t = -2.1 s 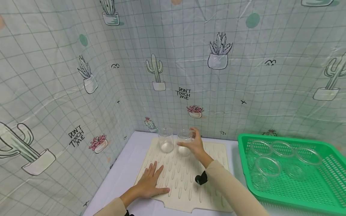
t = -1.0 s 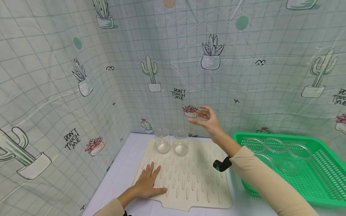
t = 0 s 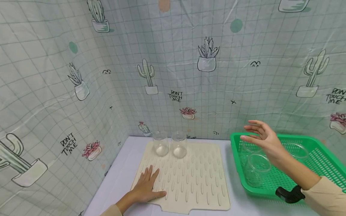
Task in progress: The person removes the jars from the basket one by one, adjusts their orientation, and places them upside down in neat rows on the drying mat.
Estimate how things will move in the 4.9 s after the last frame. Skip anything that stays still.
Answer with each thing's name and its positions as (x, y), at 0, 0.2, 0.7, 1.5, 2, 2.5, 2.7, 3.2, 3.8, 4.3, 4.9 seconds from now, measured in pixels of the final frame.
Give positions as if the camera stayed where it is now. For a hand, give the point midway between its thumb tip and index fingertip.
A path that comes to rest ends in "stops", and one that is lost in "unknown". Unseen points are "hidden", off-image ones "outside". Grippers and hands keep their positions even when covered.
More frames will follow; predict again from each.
clear plastic jar: (257, 170) (257, 170) (257, 170) (257, 170) (257, 170) (256, 171) (257, 170) (267, 162) (269, 152) (258, 146) (238, 138)
left hand: (163, 179) (163, 179) (163, 178) (163, 179) (163, 179) (163, 179) (163, 179) (163, 177) (161, 162) (170, 149) (190, 137)
right hand: (246, 129) (255, 135) (264, 149) (261, 160) (257, 163) (254, 164) (256, 163) (264, 154) (266, 146) (254, 141) (235, 137)

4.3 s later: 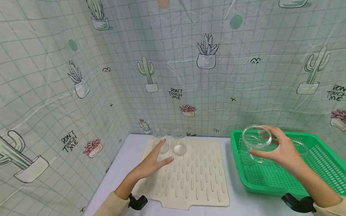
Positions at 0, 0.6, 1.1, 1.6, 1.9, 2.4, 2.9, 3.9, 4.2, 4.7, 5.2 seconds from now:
clear plastic jar: (257, 143) (237, 134) (223, 133) (215, 135) (212, 135) (213, 136) (216, 135) (219, 135) (218, 135) (222, 133) (220, 131)
left hand: (170, 146) (190, 134) (210, 129) (217, 132) (216, 133) (214, 134) (210, 131) (209, 130) (208, 130) (201, 132) (186, 139)
right hand: (254, 139) (234, 135) (222, 134) (216, 136) (214, 136) (214, 136) (239, 124) (231, 129) (230, 129) (232, 126) (230, 123)

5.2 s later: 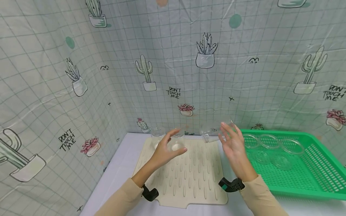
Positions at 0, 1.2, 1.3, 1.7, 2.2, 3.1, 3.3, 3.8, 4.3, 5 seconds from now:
clear plastic jar: (218, 131) (202, 142) (201, 142) (199, 142) (197, 142) stops
left hand: (184, 138) (163, 166) (162, 167) unknown
right hand: (228, 123) (202, 131) (201, 131) (198, 133) (195, 134) (196, 132) (199, 127) (216, 119) (248, 113) (286, 120)

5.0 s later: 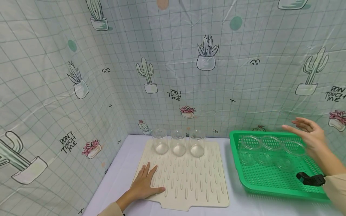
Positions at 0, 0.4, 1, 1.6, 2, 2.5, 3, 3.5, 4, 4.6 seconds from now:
clear plastic jar: (289, 156) (289, 156) (289, 156) (290, 155) (290, 155) (295, 151) (302, 146) (304, 142) (301, 142) (283, 142)
right hand: (288, 121) (298, 130) (294, 142) (288, 149) (288, 149) (292, 145) (299, 139) (299, 136) (297, 137) (281, 139)

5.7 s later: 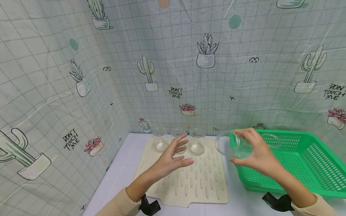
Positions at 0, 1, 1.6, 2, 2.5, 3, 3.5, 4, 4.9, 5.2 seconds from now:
clear plastic jar: (234, 145) (215, 152) (212, 150) (215, 148) (214, 146) (214, 146) (213, 146) (209, 146) (192, 147) (180, 149)
left hand: (190, 146) (216, 146) (211, 146) (205, 144) (203, 142) (203, 142) (200, 144) (179, 153) (160, 168) (158, 171)
right hand: (230, 145) (219, 150) (216, 152) (228, 142) (227, 142) (224, 144) (221, 142) (218, 139) (197, 137) (183, 139)

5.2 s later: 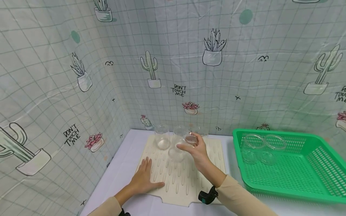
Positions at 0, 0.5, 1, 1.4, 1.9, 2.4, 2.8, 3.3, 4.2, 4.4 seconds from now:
clear plastic jar: (182, 148) (165, 150) (160, 152) stops
right hand: (186, 138) (165, 143) (160, 146) (158, 146) (157, 147) (157, 147) (159, 143) (165, 137) (204, 125) (220, 124)

